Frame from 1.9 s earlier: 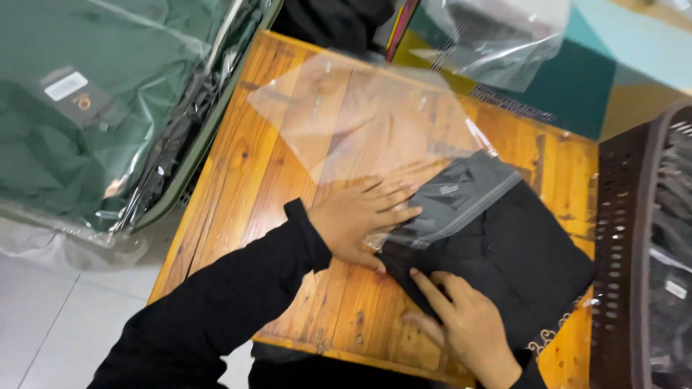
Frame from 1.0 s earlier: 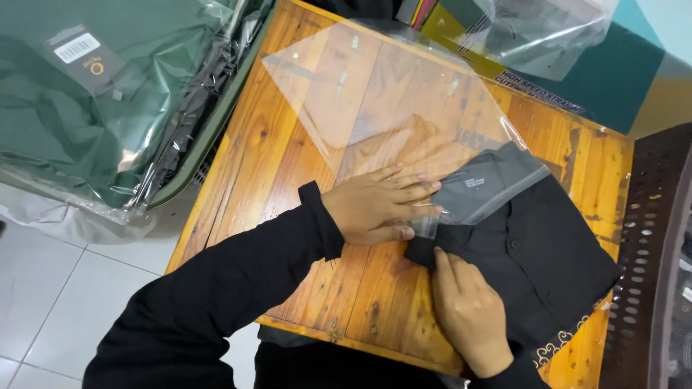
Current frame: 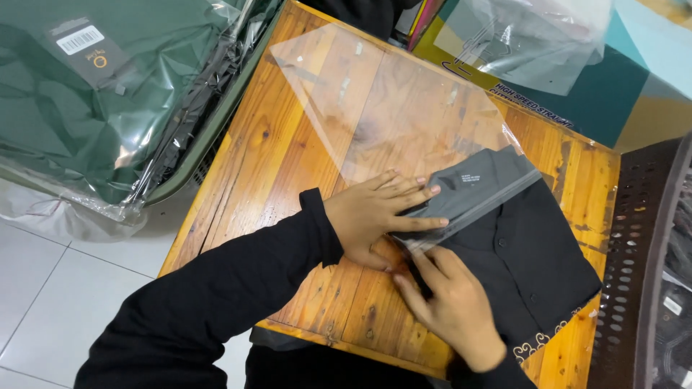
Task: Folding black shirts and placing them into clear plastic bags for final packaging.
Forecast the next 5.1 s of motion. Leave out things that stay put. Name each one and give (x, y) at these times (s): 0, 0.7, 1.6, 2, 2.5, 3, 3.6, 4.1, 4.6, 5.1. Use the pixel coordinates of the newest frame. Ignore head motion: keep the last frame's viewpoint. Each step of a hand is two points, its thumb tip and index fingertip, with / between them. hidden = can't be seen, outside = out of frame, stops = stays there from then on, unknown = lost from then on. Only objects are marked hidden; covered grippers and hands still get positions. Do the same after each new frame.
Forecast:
folded black shirt with gold pattern: (508, 246) (480, 258) (438, 289) (438, 289) (438, 306) (436, 311) (427, 282) (445, 227) (468, 170) (466, 186)
clear plastic bag: (402, 135) (425, 125) (462, 156) (467, 187) (451, 237) (454, 235) (450, 220) (461, 204) (471, 173) (465, 201)
left hand: (395, 272)/(447, 222) (396, 226)/(435, 176) (357, 203)/(342, 220) (357, 251)/(337, 275) (362, 291)/(357, 270) (369, 287)/(359, 252) (364, 262)/(354, 217) (380, 229)/(363, 181) (385, 211)/(377, 159) (364, 249)/(351, 203)
right hand: (398, 276)/(412, 253) (427, 273)/(438, 232) (531, 233)/(528, 230) (541, 286)/(527, 272) (537, 312)/(525, 301) (526, 313)/(522, 307) (518, 310)/(516, 300) (529, 276)/(533, 249) (545, 249)/(550, 229) (525, 301)/(534, 266)

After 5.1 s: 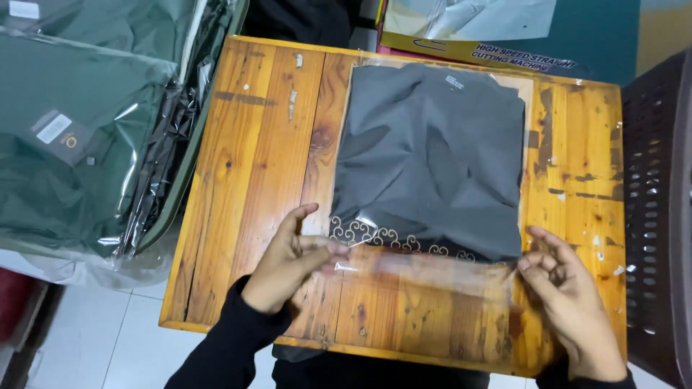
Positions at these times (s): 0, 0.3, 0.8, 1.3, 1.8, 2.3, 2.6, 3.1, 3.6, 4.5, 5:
folded black shirt with gold pattern: (429, 162) (426, 105) (425, 192) (425, 192) (425, 192) (425, 192) (425, 192) (425, 192) (427, 194) (382, 193) (387, 154)
clear plastic bag: (429, 178) (424, 122) (425, 209) (425, 209) (425, 209) (425, 209) (425, 209) (425, 209) (425, 214) (394, 207) (395, 173)
left hand: (330, 248)/(317, 206) (332, 169)/(310, 143) (388, 236)/(373, 175) (419, 254)/(403, 183) (433, 179)/(423, 118) (428, 180)/(424, 110) (409, 281)/(416, 224) (378, 251)/(356, 195) (354, 219)/(336, 196) (404, 218)/(413, 167) (397, 267)/(410, 201)
right hand: (524, 267)/(530, 229) (533, 196)/(541, 159) (480, 241)/(515, 180) (463, 249)/(477, 187) (429, 165)/(452, 108) (439, 169)/(453, 112) (447, 278)/(451, 226) (460, 290)/(462, 238) (403, 313)/(421, 275) (502, 260)/(576, 247) (461, 223)/(462, 173)

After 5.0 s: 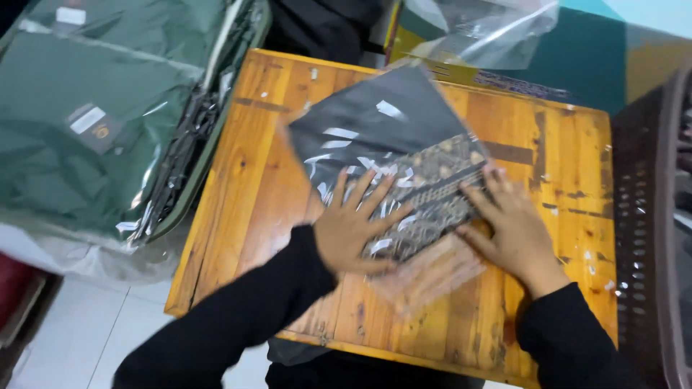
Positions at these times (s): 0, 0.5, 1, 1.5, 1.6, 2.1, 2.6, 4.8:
folded black shirt with gold pattern: (391, 164) (419, 133) (420, 139) (422, 141) (421, 141) (420, 140) (421, 141) (413, 142)
clear plastic bag: (398, 182) (425, 149) (425, 152) (423, 154) (422, 154) (423, 153) (423, 154) (413, 158)
left hand: (397, 268)/(412, 206) (393, 246)/(431, 222) (390, 261)/(432, 226) (394, 267)/(434, 226) (392, 266)/(434, 227) (393, 269)/(433, 225) (393, 263)/(431, 227) (298, 217)/(318, 192)
right hand: (458, 231)/(461, 183) (448, 257)/(449, 238) (388, 293)/(383, 267) (391, 284)/(382, 269) (392, 286)/(399, 296) (389, 275)/(385, 265) (393, 281)/(391, 277) (596, 201)/(616, 208)

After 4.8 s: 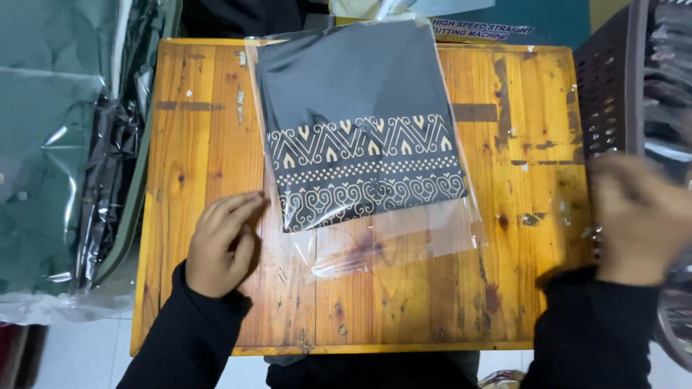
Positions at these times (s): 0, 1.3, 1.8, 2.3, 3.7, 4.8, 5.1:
folded black shirt with gold pattern: (360, 124) (365, 127) (364, 126) (363, 127) (364, 119) (359, 148) (382, 139)
clear plastic bag: (363, 143) (365, 129) (364, 128) (363, 128) (364, 119) (359, 148) (382, 139)
left hand: (250, 231)/(265, 201) (281, 246)/(283, 242) (283, 244)/(283, 235) (281, 231)/(283, 224) (371, 221)/(356, 162) (273, 209)/(239, 159) (213, 240)/(113, 187)
right hand: (564, 154)/(584, 159) (475, 205)/(477, 198) (475, 207)/(474, 204) (482, 193)/(479, 190) (414, 168)/(406, 126) (409, 224)/(386, 188) (507, 129)/(499, 111)

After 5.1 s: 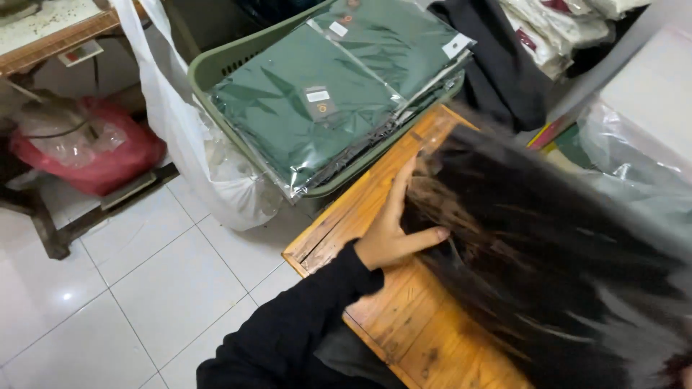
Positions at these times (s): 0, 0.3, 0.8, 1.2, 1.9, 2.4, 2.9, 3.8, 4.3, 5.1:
folded black shirt with gold pattern: (557, 265) (453, 266) (417, 201) (303, 103) (306, 100) (312, 96) stops
clear plastic bag: (557, 265) (453, 266) (417, 201) (303, 103) (306, 100) (312, 96) stops
left hand: (443, 230)/(421, 162) (383, 210)/(381, 192) (314, 163)/(322, 146) (233, 57)/(217, 32) (248, 72)/(237, 60) (340, 67)/(332, 35) (357, 86)/(364, 59) (454, 187)/(459, 153) (616, 254)/(608, 251) outside
right hand: (683, 338)/(677, 320) (535, 301)/(524, 307) (487, 269)/(505, 272) (356, 140)/(383, 130) (337, 135)/(349, 109) (353, 133)/(368, 109) (407, 166)/(420, 138) outside/(683, 374) outside outside

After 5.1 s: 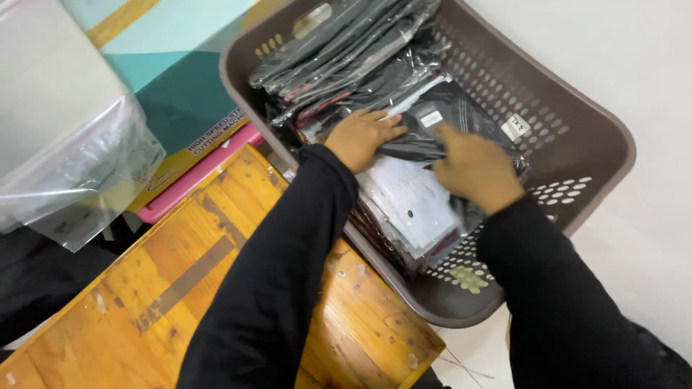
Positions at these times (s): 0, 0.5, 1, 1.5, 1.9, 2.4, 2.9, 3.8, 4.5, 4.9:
bagged black shirt with white stripes: (438, 135) (419, 170) (208, 299) outside outside (146, 381) (135, 388) outside outside (162, 376)
left hand: (379, 149)/(404, 131) (366, 143)/(411, 125) outside/(191, 386) outside outside outside outside outside outside outside
right hand: (439, 164)/(437, 138) (441, 200)/(442, 145) (240, 372)/(212, 369) (222, 341)/(151, 337) (185, 338)/(155, 330) (204, 309)/(200, 306) (199, 325)/(193, 330) (198, 337)/(216, 344) (219, 371)/(203, 359) (226, 354)/(256, 338)

